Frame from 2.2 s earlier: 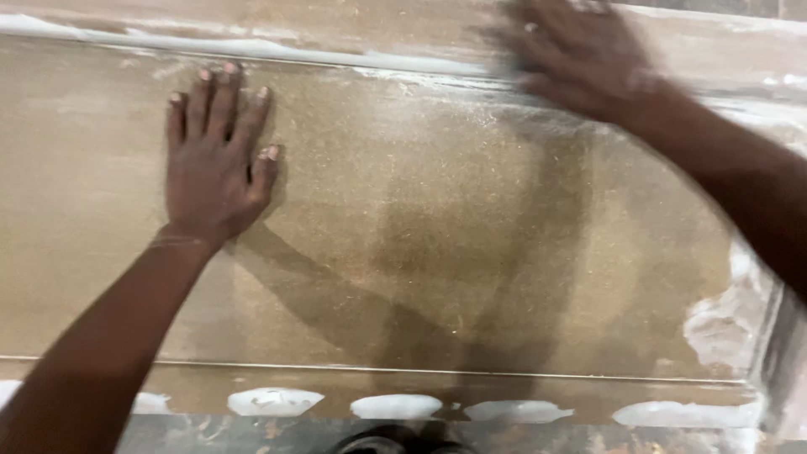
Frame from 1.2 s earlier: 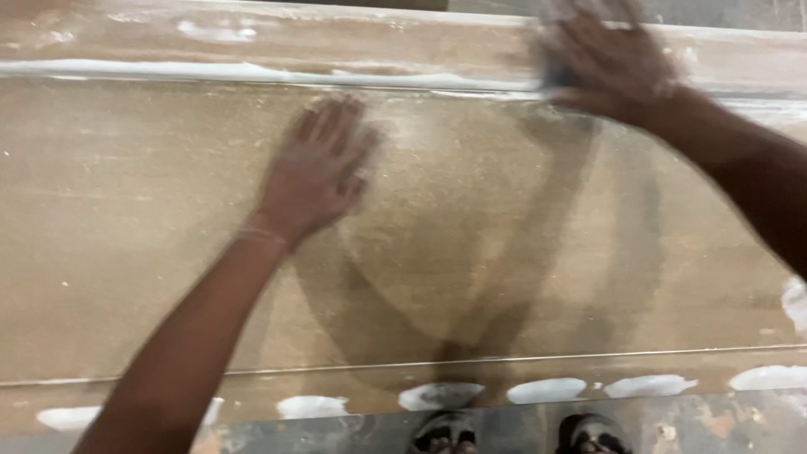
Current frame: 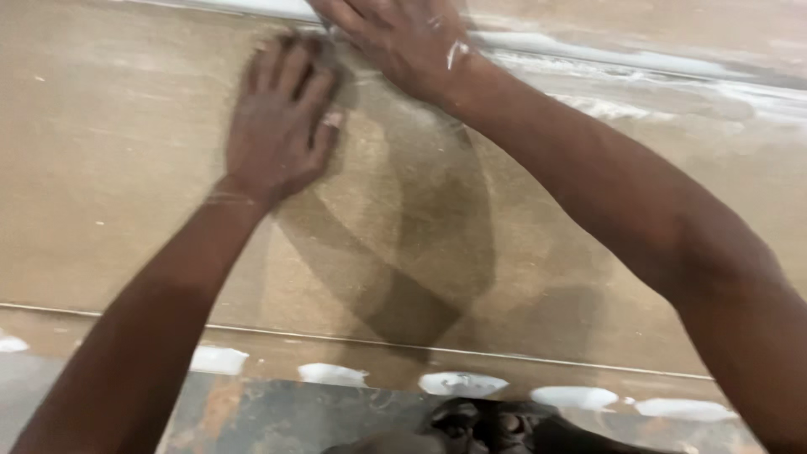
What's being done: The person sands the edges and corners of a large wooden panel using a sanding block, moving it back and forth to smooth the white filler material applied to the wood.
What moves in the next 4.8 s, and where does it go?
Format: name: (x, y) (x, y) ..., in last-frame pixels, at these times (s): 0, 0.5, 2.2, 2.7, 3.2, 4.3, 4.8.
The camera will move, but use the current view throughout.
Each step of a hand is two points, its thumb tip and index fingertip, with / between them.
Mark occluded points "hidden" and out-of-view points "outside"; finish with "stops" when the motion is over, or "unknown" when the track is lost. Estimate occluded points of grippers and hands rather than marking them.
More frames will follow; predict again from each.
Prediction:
blue-gray sandpaper sanding block: (501, 25) (567, 38) (341, 8) (458, 20) (746, 54) (471, 28) (418, 20)
left hand: (329, 116)/(325, 64) (329, 111)/(323, 80) (293, 85)/(271, 48) (315, 88)/(284, 44) (319, 93)/(284, 47) (309, 96)/(289, 50) (315, 90)/(296, 38)
right hand: (391, 42)/(352, 1) (553, 78)/(554, 18) (358, 53)/outside (468, 62)/(467, 2) (706, 82)/(709, 20) (467, 66)/outside (448, 56)/outside

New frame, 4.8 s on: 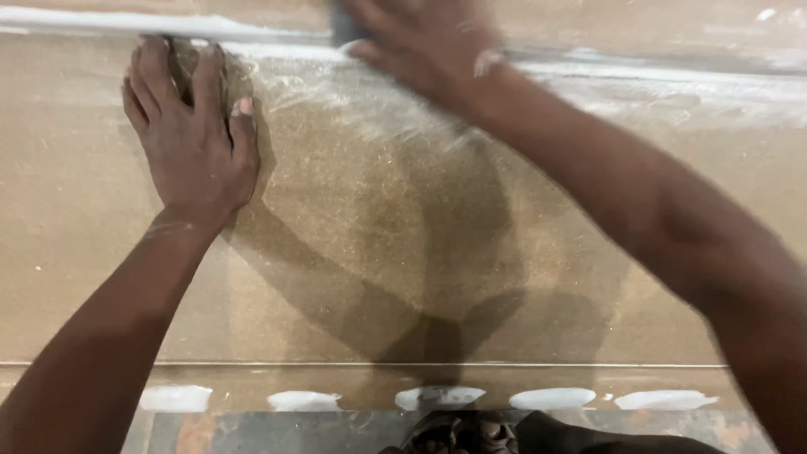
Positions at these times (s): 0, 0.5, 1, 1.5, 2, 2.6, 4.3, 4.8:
blue-gray sandpaper sanding block: (349, 23) (618, 50) (536, 44) (19, 9) (101, 8) (30, 15) (190, 10) outside
left hand: (239, 107)/(211, 53) (234, 101)/(198, 53) (235, 143)/(208, 84) (81, 176)/(59, 113) (75, 181)/(43, 116) (75, 180)/(24, 115) (54, 182)/(17, 124) (57, 175)/(18, 114)
right hand: (386, 59)/outside (608, 85)/(602, 22) (519, 75)/(497, 2) (52, 38)/outside (118, 39)/outside (56, 41)/outside (165, 52)/outside (149, 43)/outside

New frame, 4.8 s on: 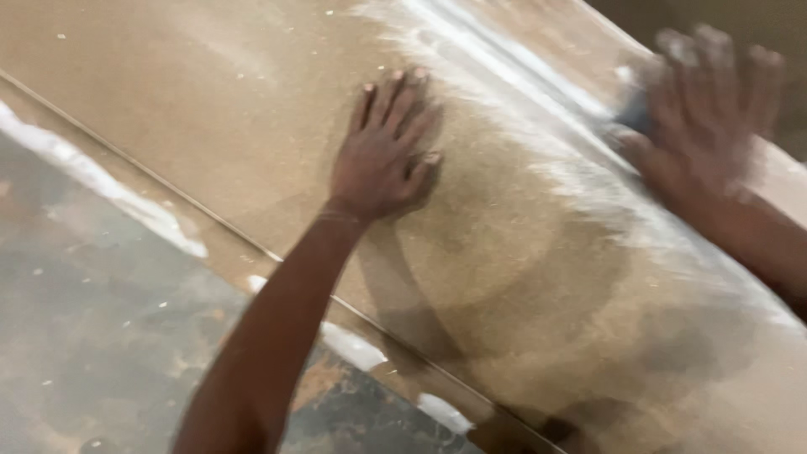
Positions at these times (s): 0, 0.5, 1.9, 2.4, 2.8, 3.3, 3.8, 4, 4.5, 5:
blue-gray sandpaper sanding block: (637, 111) (521, 53) (681, 157) (567, 91) (563, 83) (741, 203) (469, 4) outside hidden hidden
left hand: (431, 153)/(434, 98) (426, 145)/(419, 86) (422, 147)/(421, 88) (425, 149)/(426, 90) (420, 147)/(421, 87) (418, 146)/(426, 91) (420, 147)/(424, 90) (419, 146)/(422, 89) (419, 145)/(422, 88) (426, 137)/(425, 82)
right hand: (581, 119)/(611, 51) (550, 100)/(577, 37) (639, 164)/(664, 88) (560, 118)/(565, 50) (553, 104)/(568, 36) (698, 218)/(725, 170) (498, 66)/(475, 22) (482, 51)/(465, 15) (455, 30)/(451, 12) outside

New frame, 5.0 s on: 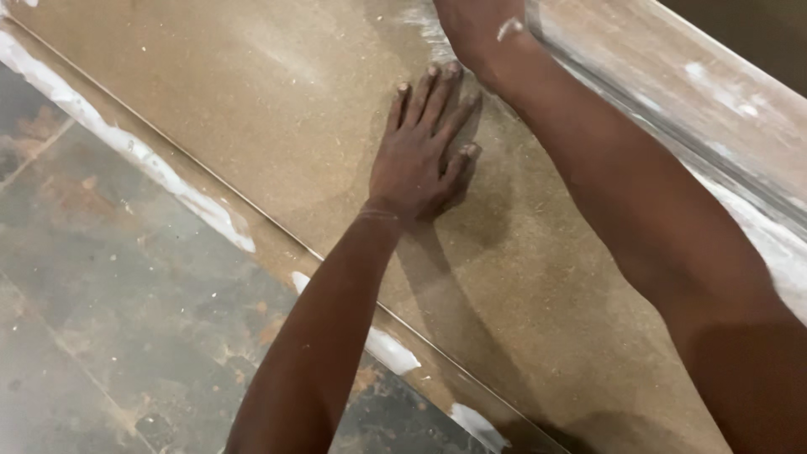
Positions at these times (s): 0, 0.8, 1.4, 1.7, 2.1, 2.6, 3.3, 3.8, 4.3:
blue-gray sandpaper sanding block: hidden outside (677, 374) (629, 400) (596, 154) outside outside outside outside
left hand: (470, 146)/(472, 90) (726, 309)/(708, 245) (724, 427)/(726, 358) (622, 365)/(614, 318) (587, 190)/(593, 82) (451, 16)/outside outside outside outside
right hand: (464, 7)/(467, 9) outside (678, 401)/(659, 360) (661, 425)/(625, 367) (614, 238)/(617, 174) (519, 10)/outside outside outside outside

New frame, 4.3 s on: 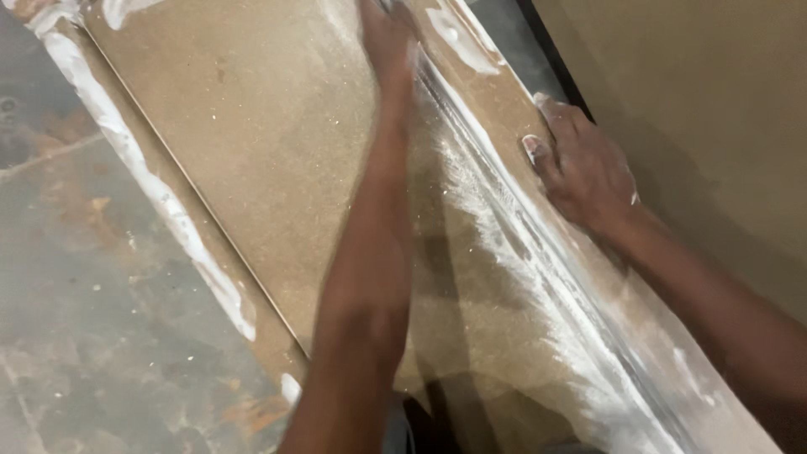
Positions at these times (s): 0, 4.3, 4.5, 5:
blue-gray sandpaper sanding block: (386, 5) hidden (577, 242) (463, 98)
left hand: (424, 22)/(398, 9) (483, 50)/(452, 49) (631, 256)/(555, 209) (536, 114)/(465, 85)
right hand: (534, 139)/(547, 101) (648, 214)/(628, 229) (659, 216)/(632, 230) (581, 171)/(590, 183)

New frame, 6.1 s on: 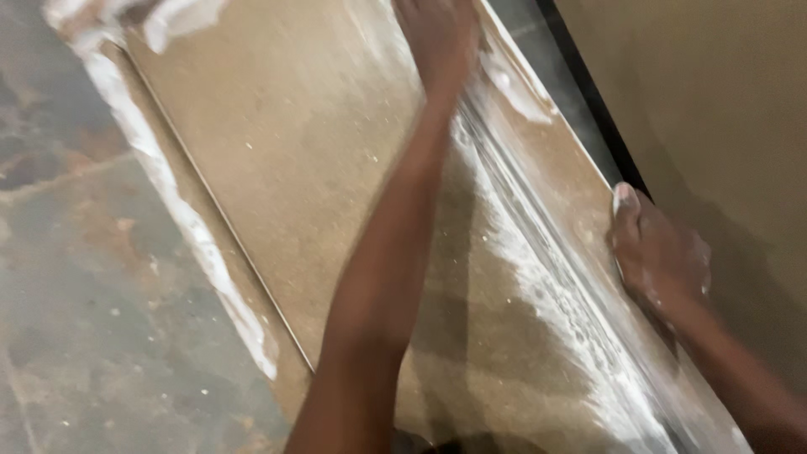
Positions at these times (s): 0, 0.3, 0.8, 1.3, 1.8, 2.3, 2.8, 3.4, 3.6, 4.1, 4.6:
blue-gray sandpaper sanding block: (493, 117) (486, 109) (551, 182) (489, 96) outside hidden hidden (522, 124) (474, 43) (617, 311) outside
left hand: (480, 20)/outside (553, 118)/(482, 96) (598, 193)/(524, 148) (532, 125)/(474, 88) (476, 24)/outside outside outside (569, 166)/(519, 120) (523, 114)/(483, 60) (604, 360)/(685, 344) outside
right hand: (625, 196)/(619, 225) (625, 195)/(618, 219) (627, 187)/(623, 217) (619, 183)/(615, 217) (621, 198)/(617, 231) (615, 197)/(611, 233) (618, 193)/(614, 236) (764, 382)/(772, 367) (791, 436)/(782, 429) outside outside

